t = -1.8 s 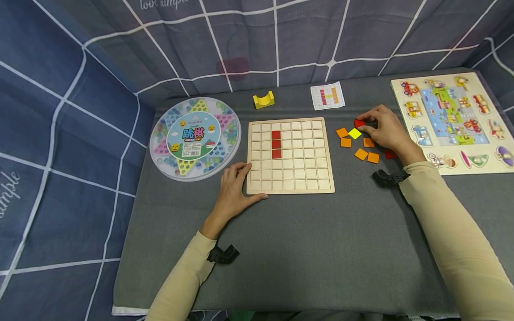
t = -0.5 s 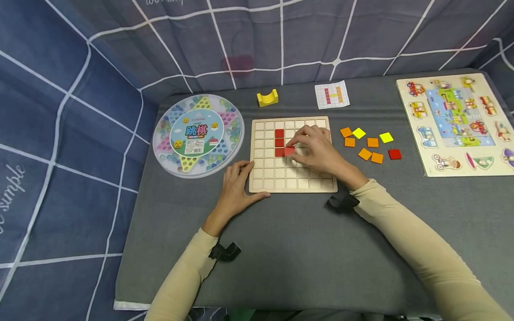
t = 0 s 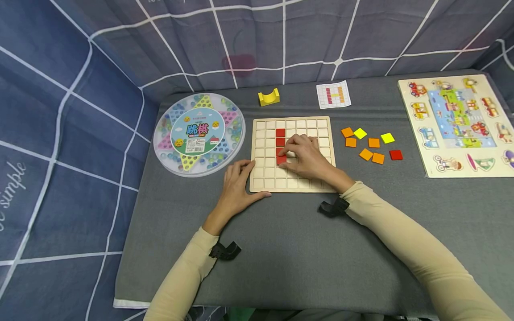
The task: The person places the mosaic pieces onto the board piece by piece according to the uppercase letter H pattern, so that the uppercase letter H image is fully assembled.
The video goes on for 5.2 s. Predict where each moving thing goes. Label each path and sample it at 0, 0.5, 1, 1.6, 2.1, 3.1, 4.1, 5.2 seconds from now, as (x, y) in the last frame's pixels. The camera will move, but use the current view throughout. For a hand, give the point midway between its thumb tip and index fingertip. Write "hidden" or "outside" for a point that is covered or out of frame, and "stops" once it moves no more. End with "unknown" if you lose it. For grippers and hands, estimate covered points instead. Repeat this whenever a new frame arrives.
right hand: (278, 162) (278, 164) (277, 163) (279, 165) (317, 157) (398, 154) (392, 154) (391, 154)

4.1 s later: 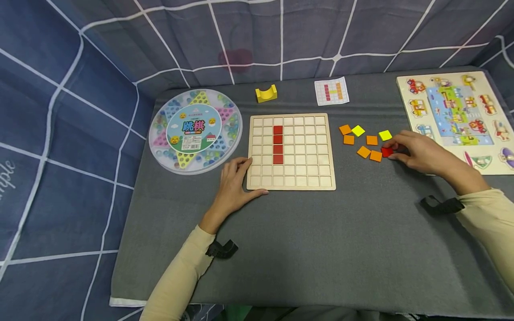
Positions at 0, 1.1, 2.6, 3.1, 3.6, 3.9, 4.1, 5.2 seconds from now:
red square mosaic tile: (387, 152) (386, 151) (286, 162) (278, 168) stops
right hand: (390, 152) (389, 152) (286, 163) (276, 169) (276, 169) (275, 169) (275, 168) (295, 159)

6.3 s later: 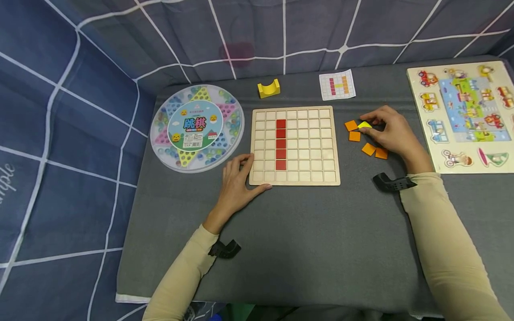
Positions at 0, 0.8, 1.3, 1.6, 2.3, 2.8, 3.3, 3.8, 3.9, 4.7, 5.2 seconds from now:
yellow square mosaic tile: (365, 126) (365, 125) (366, 125) (366, 125) (365, 123) (322, 135) (294, 142) stops
right hand: (362, 122) (364, 122) (365, 122) (365, 123) (364, 121) (321, 134) (291, 143) (288, 143) (288, 143) (287, 145) (304, 139)

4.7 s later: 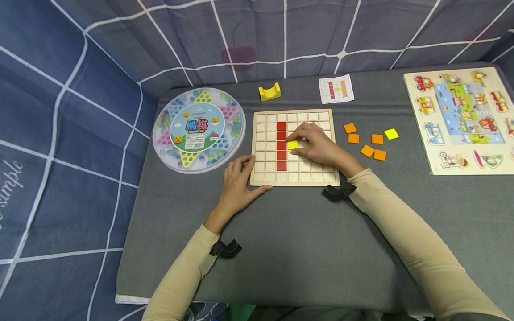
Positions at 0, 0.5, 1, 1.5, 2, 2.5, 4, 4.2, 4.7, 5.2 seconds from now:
yellow square mosaic tile: (391, 134) (391, 134) (391, 134) (390, 134) (373, 129) (371, 125) (356, 124) (336, 128) (304, 141) (303, 144)
right hand: (288, 147) (304, 140) (366, 129) (378, 130) (364, 127) (367, 123) (353, 120) (334, 125) (300, 140) (299, 143)

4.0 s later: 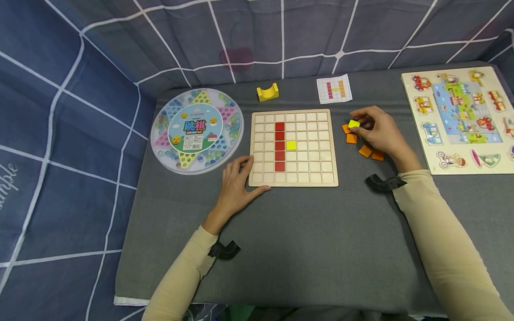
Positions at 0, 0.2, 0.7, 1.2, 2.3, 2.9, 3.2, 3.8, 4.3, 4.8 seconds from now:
yellow square mosaic tile: (354, 124) (334, 128) (302, 142) stops
right hand: (351, 120) (332, 125) (298, 141) (297, 143) (296, 146) (307, 144) (343, 124) (350, 121) stops

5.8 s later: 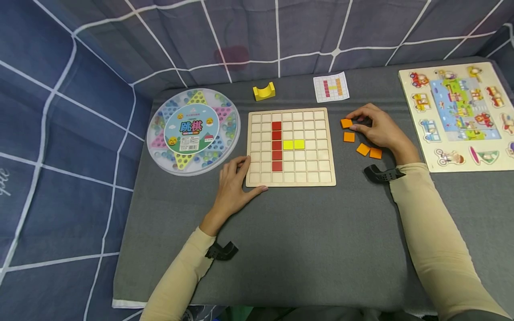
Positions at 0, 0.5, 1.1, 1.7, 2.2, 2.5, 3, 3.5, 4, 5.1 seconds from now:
orange square mosaic tile: (346, 123) (335, 119) (309, 121) stops
right hand: (350, 120) (338, 117) (313, 119) (312, 122) (311, 123) (311, 123) (310, 124) (311, 123) (333, 125) (351, 137)

